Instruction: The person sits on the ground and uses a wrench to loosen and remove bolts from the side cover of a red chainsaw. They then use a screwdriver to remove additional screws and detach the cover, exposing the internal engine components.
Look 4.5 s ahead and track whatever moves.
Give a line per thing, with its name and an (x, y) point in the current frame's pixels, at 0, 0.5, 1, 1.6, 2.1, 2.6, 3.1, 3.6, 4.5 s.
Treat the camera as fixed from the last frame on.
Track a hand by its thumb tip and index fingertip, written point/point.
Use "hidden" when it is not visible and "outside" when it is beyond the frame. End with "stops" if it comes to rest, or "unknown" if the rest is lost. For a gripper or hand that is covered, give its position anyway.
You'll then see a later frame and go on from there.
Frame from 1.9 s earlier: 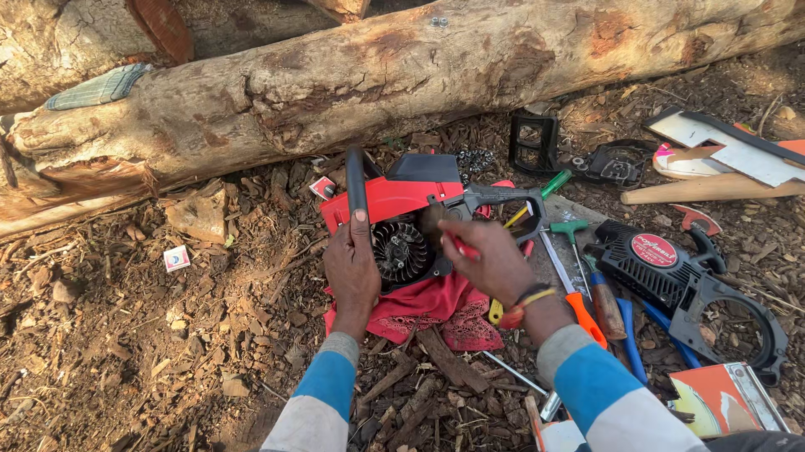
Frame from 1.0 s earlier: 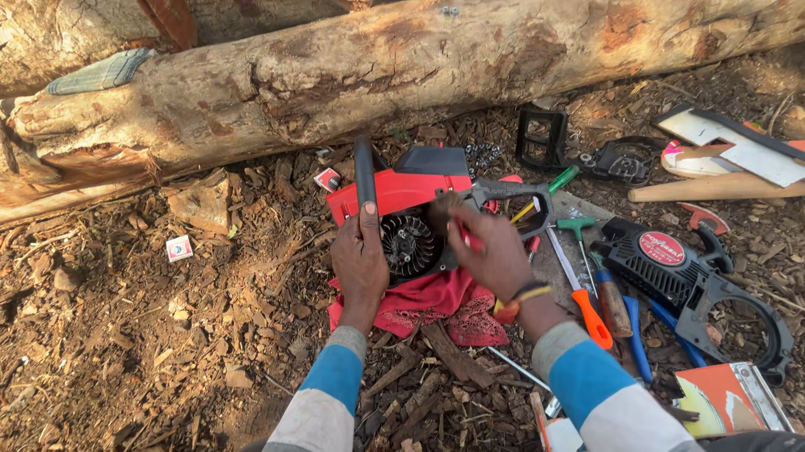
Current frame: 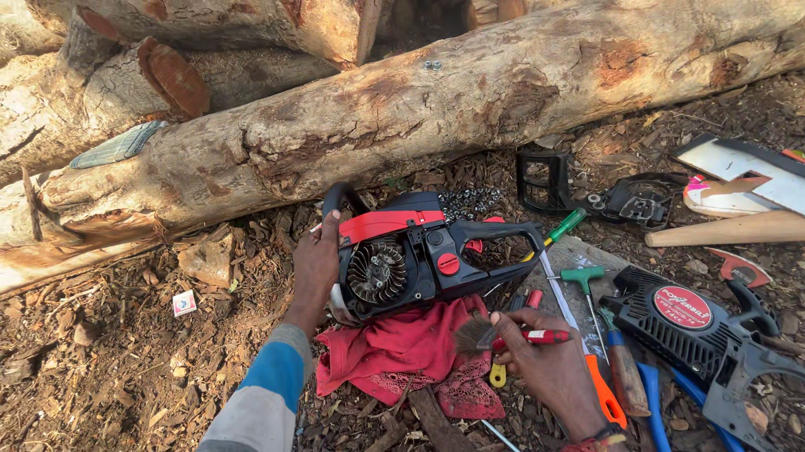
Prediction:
red and black chainsaw body: (413, 254) (409, 255) (404, 256) (404, 254) (418, 247) (408, 258) (390, 274) stops
red-handled paintbrush: (506, 338) (502, 343) (467, 329) (402, 332) (423, 324) (470, 304) (440, 297) (407, 339) (400, 307)
left hand: (333, 213)/(333, 241) (336, 215)/(321, 243) (334, 213)/(323, 239) (335, 210)/(328, 236) (344, 206)/(342, 234) (339, 234)/(331, 259) (334, 286)/(334, 294) (333, 285)/(336, 301) (326, 285)/(339, 304)
right hand: (494, 321)/(495, 327) (493, 337)/(496, 323) (463, 322)/(462, 313) (407, 318)/(408, 310) (419, 315)/(420, 309) (466, 298)/(473, 283) (431, 292)/(438, 274) (398, 333)/(401, 327) (395, 303)/(396, 292)

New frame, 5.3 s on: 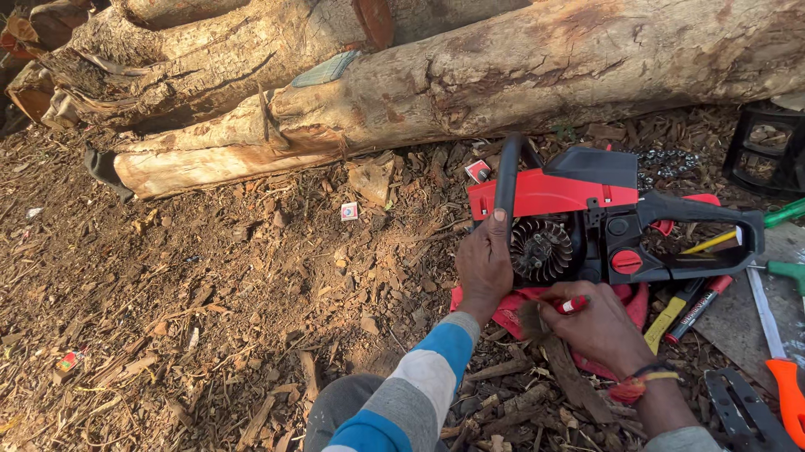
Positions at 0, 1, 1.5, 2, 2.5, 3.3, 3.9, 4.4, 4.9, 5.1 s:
red and black chainsaw body: (579, 218) (579, 212) (576, 209) (577, 216) (580, 218) (574, 216) (561, 197) (574, 186) (565, 189) (570, 183)
red-handled paintbrush: (553, 311) (602, 284) (612, 277) (670, 235) (723, 213) (512, 229) (479, 260) (435, 216) (442, 225) (457, 225)
left hand: (497, 214)/(508, 235) (509, 213)/(515, 232) (509, 218)/(513, 238) (513, 232)/(511, 251) (513, 247)/(515, 252) (451, 226)/(476, 224) (477, 217)/(483, 221) (434, 198)/(450, 202) (440, 207)/(453, 211) (471, 223)/(463, 230)
right hand: (539, 296)/(540, 285) (591, 275)/(593, 273) (612, 266)/(614, 263) (672, 225)/(660, 232) (725, 203)/(718, 204) (506, 221)/(508, 208) (486, 252)/(477, 238) (518, 168)/(510, 161) (497, 133)/(500, 149) (504, 135)/(503, 154)

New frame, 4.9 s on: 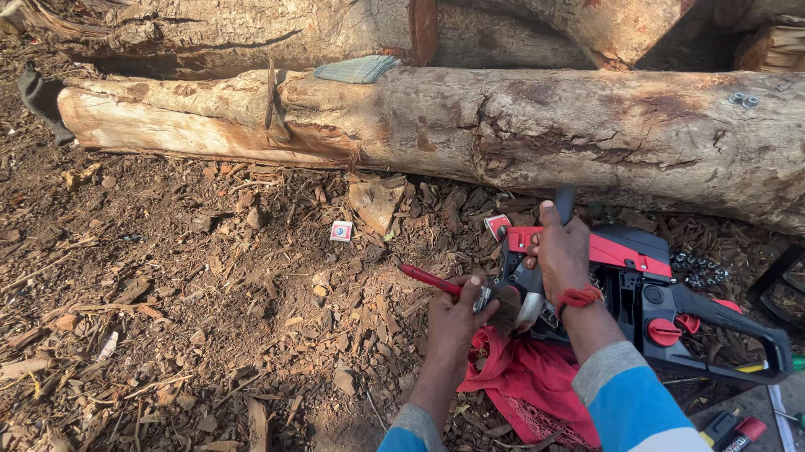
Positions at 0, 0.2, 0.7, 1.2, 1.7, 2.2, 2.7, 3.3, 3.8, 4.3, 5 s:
red and black chainsaw body: (616, 286) (628, 284) (596, 269) (609, 267) (610, 287) (551, 270) (554, 255) (521, 237) (606, 283) (616, 288) (621, 289)
red-handled paintbrush: (468, 294) (484, 297) (491, 268) (526, 266) (505, 271) (514, 256) (495, 268) (480, 264) (509, 292) (501, 291) (473, 301)
left hand: (472, 274)/(481, 279) (503, 300)/(488, 303) (505, 269)/(488, 278) (539, 269)/(524, 260) (523, 270)/(516, 264) (528, 266)/(515, 267) (518, 292)/(504, 297) (497, 267)/(486, 260) (525, 299)/(509, 308) (516, 301)/(506, 303) (486, 301)/(477, 313)
right hand: (549, 204)/(546, 221) (560, 210)/(551, 229) (547, 217)/(541, 237) (577, 223)/(569, 250) (546, 232)/(542, 253) (570, 232)/(557, 258) (571, 228)/(558, 258) (550, 224)/(543, 242) (557, 225)/(557, 247) (553, 227)/(552, 250) (552, 224)/(550, 249)

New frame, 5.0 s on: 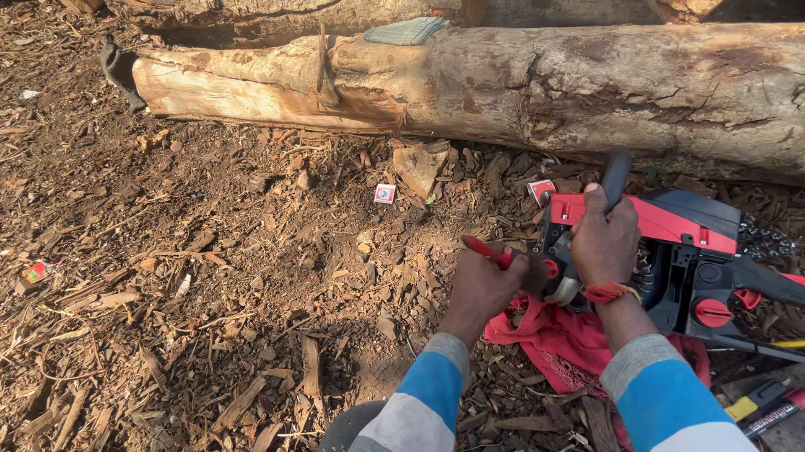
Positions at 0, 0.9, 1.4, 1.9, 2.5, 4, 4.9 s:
red and black chainsaw body: (667, 251) (664, 259) (665, 264) (670, 270) (681, 267) (690, 259) (689, 259)
red-handled paintbrush: (506, 261) (522, 244) (538, 228) (542, 240) (536, 270) (789, 323) (703, 331)
left hand: (519, 262)/(509, 273) (535, 256)/(527, 250) (557, 225)/(542, 223) (550, 246)/(538, 243) (553, 271)/(528, 267) (600, 231)/(601, 235) (605, 233)/(606, 248)
right hand: (594, 183)/(590, 210) (587, 192)/(584, 220) (587, 210)/(581, 230) (594, 227)/(582, 250) (595, 232)/(582, 253) (798, 308)/(781, 307) (677, 316)/(686, 318)

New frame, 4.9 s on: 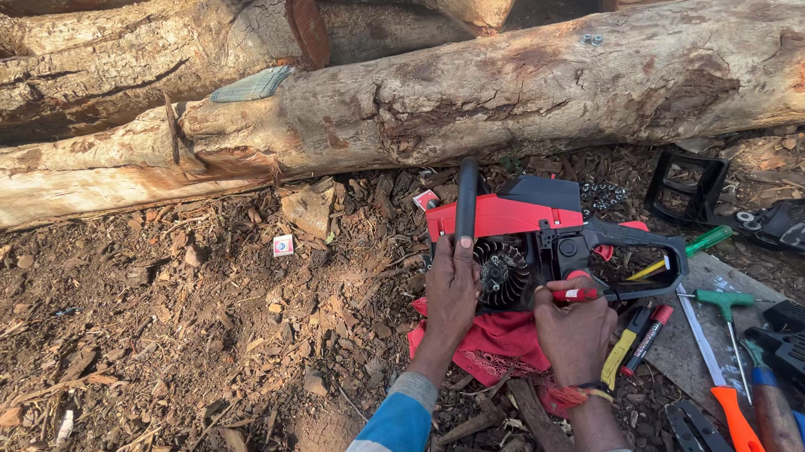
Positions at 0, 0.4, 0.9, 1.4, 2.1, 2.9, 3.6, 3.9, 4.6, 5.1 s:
red and black chainsaw body: (531, 244) (530, 238) (532, 244) (531, 246) (531, 249) (537, 249) (530, 252) (536, 257) stops
red-handled paintbrush: (563, 296) (516, 247) (516, 304) (559, 323) (554, 295) (533, 310) (544, 373) (544, 373) (555, 385) (560, 370)
left hand: (463, 240)/(471, 250) (459, 241)/(471, 250) (460, 244)/(463, 244) (459, 243)/(462, 243) (461, 246)/(470, 260) (465, 246)/(469, 259) (457, 252)/(462, 258) (459, 255)/(467, 270) (464, 256)/(470, 274) (461, 260)/(469, 289)
right hand: (541, 291)/(548, 291) (511, 248)/(509, 229) (503, 308)/(500, 293) (548, 313)/(548, 303) (544, 285)/(543, 282) (534, 299)/(530, 311) (644, 356)/(646, 354) (702, 384)/(699, 379) (573, 404)/(567, 373) (559, 395)/(573, 399)

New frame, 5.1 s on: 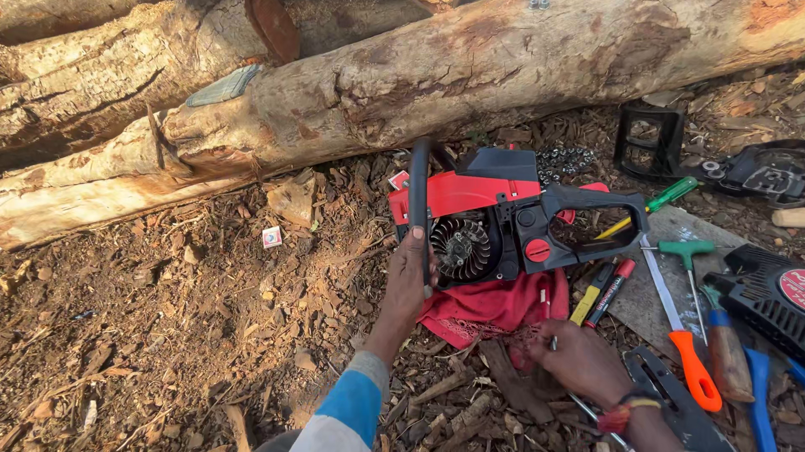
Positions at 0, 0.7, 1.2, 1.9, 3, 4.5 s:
red and black chainsaw body: (488, 218) (477, 209) (474, 226) (449, 237) (487, 226) (488, 235)
red-handled paintbrush: (541, 329) (545, 261) (548, 206) (523, 218) (477, 241) (475, 277)
left hand: (415, 232)/(430, 259) (395, 250)/(416, 284) (373, 276)/(397, 303) (396, 270)/(411, 295) (421, 264)/(446, 284) (437, 272)/(438, 267)
right hand: (533, 350)/(548, 353) (571, 228)/(577, 226) (535, 190)/(540, 191) (502, 208)/(524, 205) (457, 242)/(467, 244) (450, 273)/(460, 271)

